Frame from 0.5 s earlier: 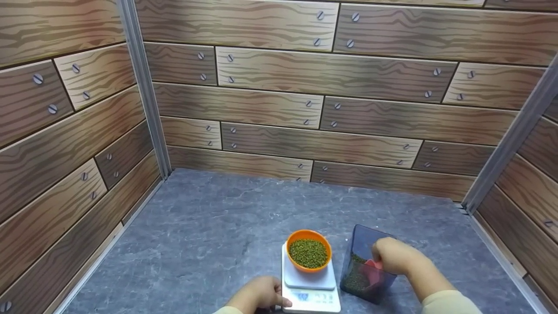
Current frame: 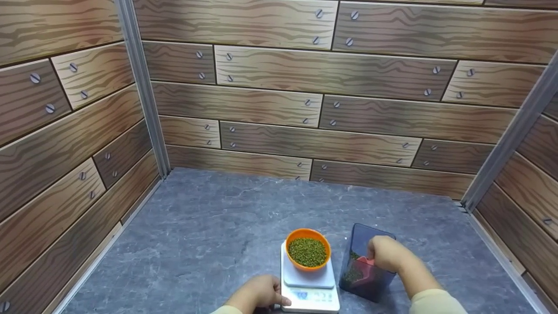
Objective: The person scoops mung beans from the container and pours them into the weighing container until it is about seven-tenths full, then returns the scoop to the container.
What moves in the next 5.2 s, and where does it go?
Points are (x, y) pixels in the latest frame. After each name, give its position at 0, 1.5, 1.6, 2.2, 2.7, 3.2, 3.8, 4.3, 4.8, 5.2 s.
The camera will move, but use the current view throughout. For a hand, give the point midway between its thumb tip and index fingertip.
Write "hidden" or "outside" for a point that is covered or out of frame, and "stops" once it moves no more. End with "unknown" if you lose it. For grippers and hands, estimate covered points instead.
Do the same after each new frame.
pink plastic scoop: (365, 268) (364, 270) (364, 269) (364, 260) (370, 258) (373, 258) (376, 256) (378, 254) (365, 236) (341, 236)
right hand: (379, 262) (378, 266) (377, 266) (382, 260) (389, 260) (395, 261) (401, 264) (402, 262) (387, 243) (364, 241)

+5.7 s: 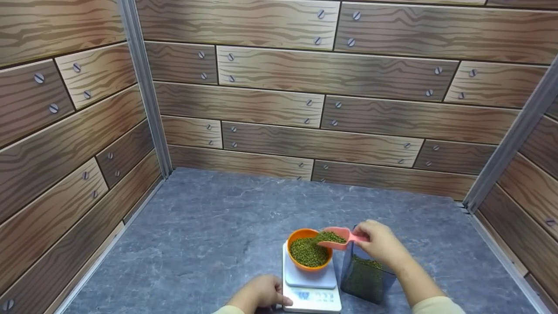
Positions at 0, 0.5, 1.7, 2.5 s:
pink plastic scoop: (336, 238) (332, 236) (320, 237) hidden
right hand: (358, 241) (352, 239) (340, 237) unknown

